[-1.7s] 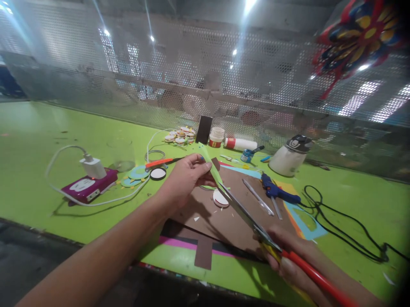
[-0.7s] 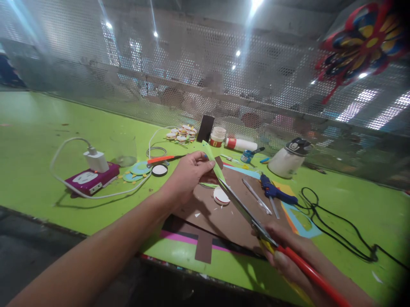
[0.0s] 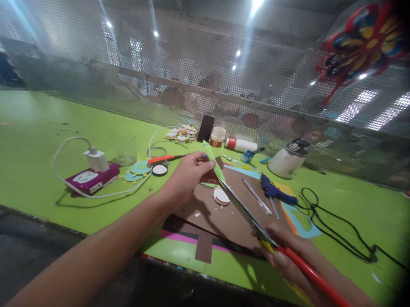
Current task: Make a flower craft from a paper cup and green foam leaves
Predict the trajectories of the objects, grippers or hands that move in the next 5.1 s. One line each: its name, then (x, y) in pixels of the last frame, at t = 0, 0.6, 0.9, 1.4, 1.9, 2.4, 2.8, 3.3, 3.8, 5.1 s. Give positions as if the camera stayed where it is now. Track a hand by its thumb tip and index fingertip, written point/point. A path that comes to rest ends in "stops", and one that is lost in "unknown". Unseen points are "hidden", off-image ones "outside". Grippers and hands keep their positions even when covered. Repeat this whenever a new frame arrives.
red and yellow handled scissors: (268, 240) (268, 240) (268, 240) (269, 241) (269, 246) (260, 231) (258, 229) (256, 228) stops
green foam leaf: (215, 164) (215, 165) (215, 165) (215, 164) (210, 161) (209, 158) (208, 158) stops
left hand: (217, 163)/(216, 164) (218, 164)/(215, 165) (217, 164)/(215, 166) (217, 165)/(214, 165) (210, 158)/(210, 159) (208, 156)/(208, 155) (208, 155)/(208, 155) (209, 153)/(207, 154) stops
right hand: (267, 249)/(251, 235) (269, 250)/(253, 238) (268, 250)/(252, 236) (266, 252)/(254, 241) (269, 260)/(257, 245) (260, 234)/(245, 227) (254, 231)/(242, 222) (249, 230)/(239, 223) stops

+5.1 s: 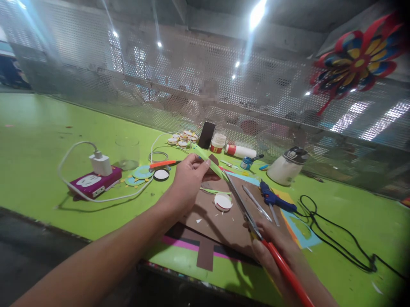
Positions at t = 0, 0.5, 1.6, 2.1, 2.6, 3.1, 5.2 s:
red and yellow handled scissors: (258, 233) (258, 234) (273, 229) (311, 255) (323, 261) stops
green foam leaf: (209, 162) (209, 162) (212, 165) (223, 180) (224, 188) (226, 194) (243, 188)
left hand: (215, 161)/(210, 163) (214, 161)/(211, 163) (214, 163)/(211, 164) (229, 181)/(224, 181) (231, 188)/(223, 188) (235, 195)/(230, 196) (220, 189)/(218, 186)
right hand: (249, 237)/(242, 227) (249, 238)/(243, 229) (264, 234)/(265, 224) (314, 262)/(300, 243) (334, 269)/(315, 246) (244, 205)/(240, 207) (242, 197)/(243, 202)

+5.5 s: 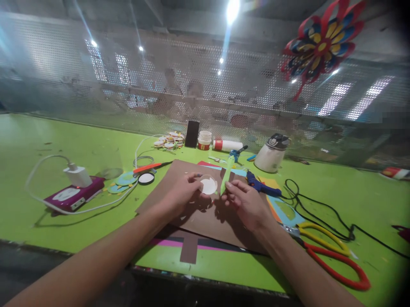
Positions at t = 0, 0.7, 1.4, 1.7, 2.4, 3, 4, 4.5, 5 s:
green foam leaf: (227, 175) (220, 181) (214, 186) (210, 185) (207, 185) (208, 194) (175, 165) (180, 170) (185, 174)
white paper cup bottom: (208, 186) (206, 180) (208, 185) (209, 188) (209, 190) (210, 193) (176, 167) (180, 168) (185, 171)
left hand: (206, 187)/(207, 177) (211, 189)/(203, 181) (218, 188)/(205, 187) (216, 187)/(205, 183) (215, 186)/(207, 182) (212, 190)/(213, 189) (176, 162)/(174, 160) (182, 167)/(182, 164) (188, 170)/(188, 169)

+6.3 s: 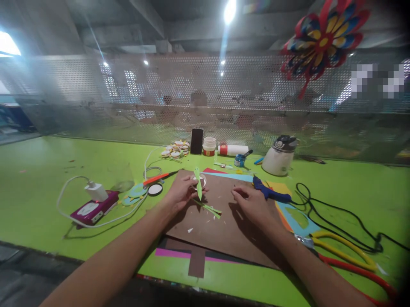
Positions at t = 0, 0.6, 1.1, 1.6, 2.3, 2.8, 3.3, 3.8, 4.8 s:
green foam leaf: (199, 184) (213, 198) (214, 202) (209, 195) (193, 179) (205, 193) (205, 194) (211, 196) hidden
white paper cup bottom: (199, 181) (215, 196) (216, 200) (209, 193) (194, 180) (206, 190) (207, 189) (211, 195) (232, 188)
left hand: (200, 181)/(201, 179) (219, 194)/(218, 193) (220, 197)/(221, 196) (214, 195)/(215, 190) (195, 177)/(192, 174) (210, 192)/(209, 187) (208, 189)/(209, 190) (209, 186)/(214, 190) (211, 183)/(215, 189)
right hand: (231, 190)/(232, 192) (223, 192)/(222, 203) (221, 192)/(222, 206) (226, 185)/(226, 200) (252, 174)/(249, 180) (221, 207)/(224, 211) (220, 209)/(225, 210) (222, 205)/(215, 192) (234, 186)/(234, 190)

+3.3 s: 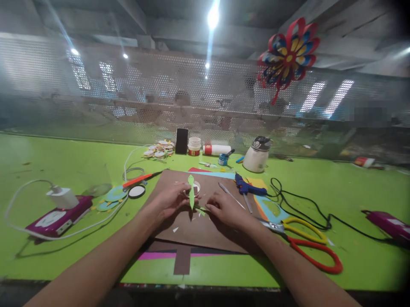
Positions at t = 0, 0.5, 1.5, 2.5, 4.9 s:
green foam leaf: (192, 193) (197, 195) hidden (207, 192) (215, 225)
white paper cup bottom: (193, 188) (197, 194) (217, 185) (203, 192) (167, 164)
left hand: (194, 188)/(195, 188) (195, 185)/(200, 189) (197, 181)/(201, 187) (202, 188)/(205, 191) (164, 163)/(164, 162)
right hand: (206, 206)/(210, 208) (208, 203)/(201, 190) (219, 183)/(219, 187) (211, 199)/(201, 190) (202, 210)/(210, 216)

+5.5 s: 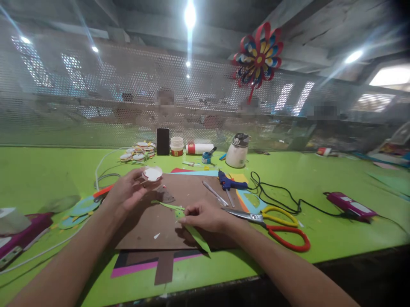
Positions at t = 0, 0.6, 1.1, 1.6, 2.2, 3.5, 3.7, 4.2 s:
green foam leaf: (194, 232) (206, 197) (201, 197) (199, 198) (199, 199) (195, 204) (194, 205) (190, 208)
white paper cup bottom: (152, 175) (164, 182) (173, 188) (176, 190) (177, 189) (188, 203) (189, 203) (192, 207)
left hand: (146, 171)/(150, 170) (167, 176)/(167, 172) (181, 193)/(177, 175) (185, 195)/(181, 179) (185, 193)/(182, 183) (185, 205)/(195, 197) (186, 204)/(197, 197) (191, 207)/(198, 207)
right hand: (176, 224)/(187, 228) (203, 178)/(205, 188) (200, 182)/(201, 190) (197, 184)/(203, 194) (197, 185)/(202, 195) (193, 189)/(190, 189) (192, 190)/(190, 189) (186, 194)/(187, 198)

